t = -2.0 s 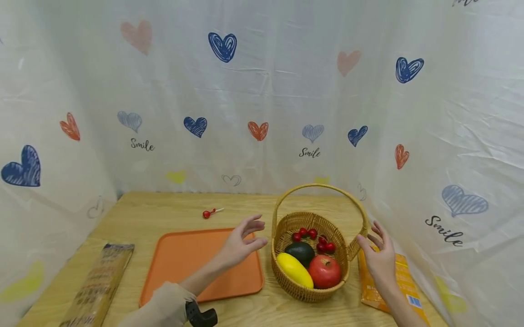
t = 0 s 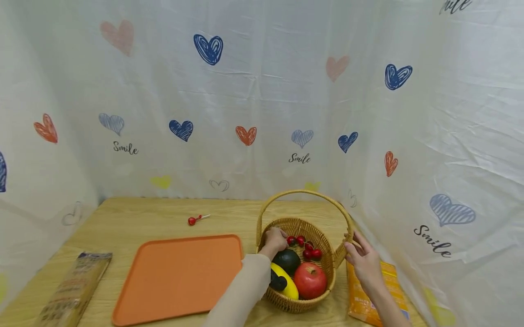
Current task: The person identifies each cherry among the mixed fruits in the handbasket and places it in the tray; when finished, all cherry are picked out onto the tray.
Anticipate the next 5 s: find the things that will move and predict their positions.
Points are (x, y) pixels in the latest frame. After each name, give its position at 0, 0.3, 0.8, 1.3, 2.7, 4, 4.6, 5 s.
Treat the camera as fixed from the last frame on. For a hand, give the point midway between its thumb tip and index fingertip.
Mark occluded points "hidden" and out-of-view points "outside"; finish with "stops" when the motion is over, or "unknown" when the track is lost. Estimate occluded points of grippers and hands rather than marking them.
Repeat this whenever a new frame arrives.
red cherry: hidden hidden (290, 241) (275, 244) (218, 241) (218, 248) stops
left hand: (287, 243) (287, 238) (290, 244) (276, 246) (216, 244) (270, 235) (291, 231) (291, 228)

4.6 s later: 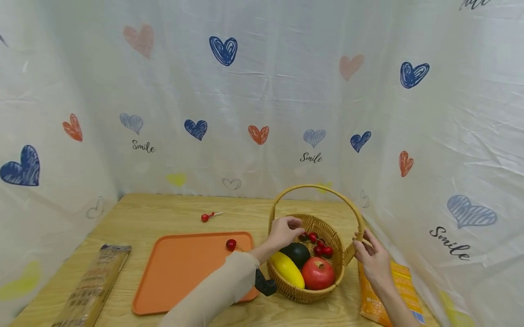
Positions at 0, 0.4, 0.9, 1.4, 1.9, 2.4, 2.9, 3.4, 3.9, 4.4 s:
dark red cherry: (303, 236) (303, 236) (303, 236) hidden hidden hidden (304, 233) (296, 238) (248, 233) (211, 234)
left hand: (303, 229) (303, 227) (303, 227) (306, 238) (303, 230) (304, 232) (305, 236) (297, 241) (248, 234) (210, 234)

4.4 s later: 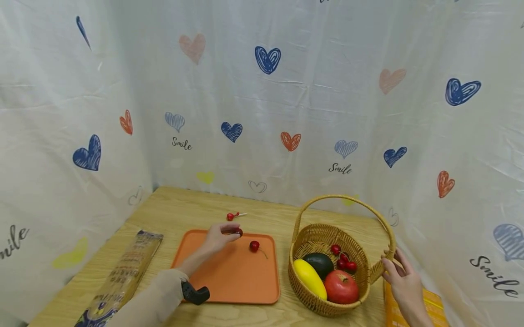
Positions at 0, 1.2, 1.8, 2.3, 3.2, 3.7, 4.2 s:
dark red cherry: (238, 233) (229, 246) stops
left hand: (237, 232) (229, 238) (277, 236) (304, 239) (350, 254) (348, 253) (344, 268)

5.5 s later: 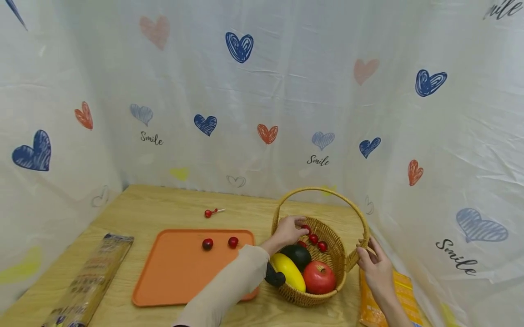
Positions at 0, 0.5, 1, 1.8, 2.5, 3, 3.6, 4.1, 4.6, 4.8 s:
red cherry: (305, 230) (306, 235) (277, 234) (216, 226) (179, 232) (175, 241) stops
left hand: (306, 227) (307, 236) (277, 234) (213, 226) (174, 232) (171, 243) (186, 225) (245, 225) (294, 233) (301, 232)

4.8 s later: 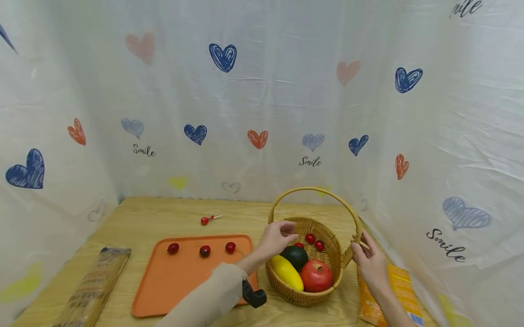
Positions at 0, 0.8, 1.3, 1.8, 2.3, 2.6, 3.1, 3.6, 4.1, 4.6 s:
red cherry: (299, 245) (299, 245) (300, 242) (301, 239) (302, 236) (305, 240) (293, 257) (248, 254) (229, 266) (226, 272)
left hand: (297, 232) (303, 234) (300, 248) (300, 241) (304, 238) (307, 246) (295, 259) (249, 254) (229, 266) (226, 275)

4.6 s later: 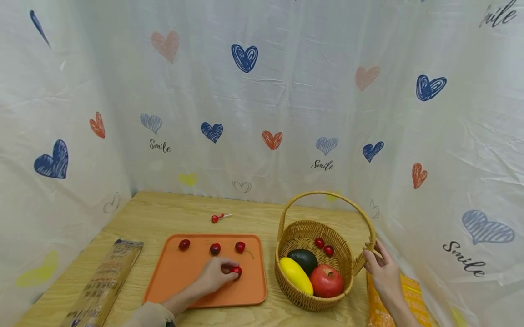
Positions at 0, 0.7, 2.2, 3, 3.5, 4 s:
left hand: (236, 274) (264, 251) (324, 236) (320, 242) (319, 235) (320, 236)

